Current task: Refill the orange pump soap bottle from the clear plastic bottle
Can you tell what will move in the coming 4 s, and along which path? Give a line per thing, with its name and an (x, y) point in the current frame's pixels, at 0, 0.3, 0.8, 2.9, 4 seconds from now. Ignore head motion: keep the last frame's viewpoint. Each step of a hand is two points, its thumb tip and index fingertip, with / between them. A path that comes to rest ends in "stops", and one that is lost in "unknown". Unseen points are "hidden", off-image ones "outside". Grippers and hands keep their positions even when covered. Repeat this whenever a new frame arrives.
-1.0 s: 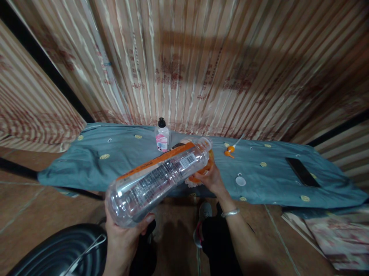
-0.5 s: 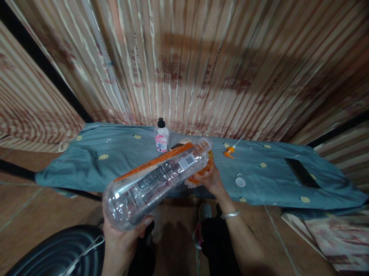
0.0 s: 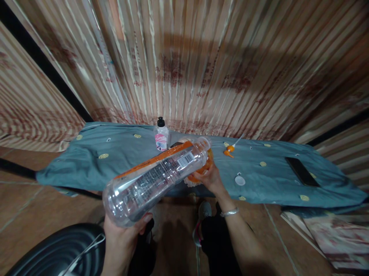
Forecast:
left hand: (153, 210)/(129, 188) (153, 209)/(133, 191) (151, 209)/(134, 201) (148, 210)/(127, 194) (147, 212)/(132, 194)

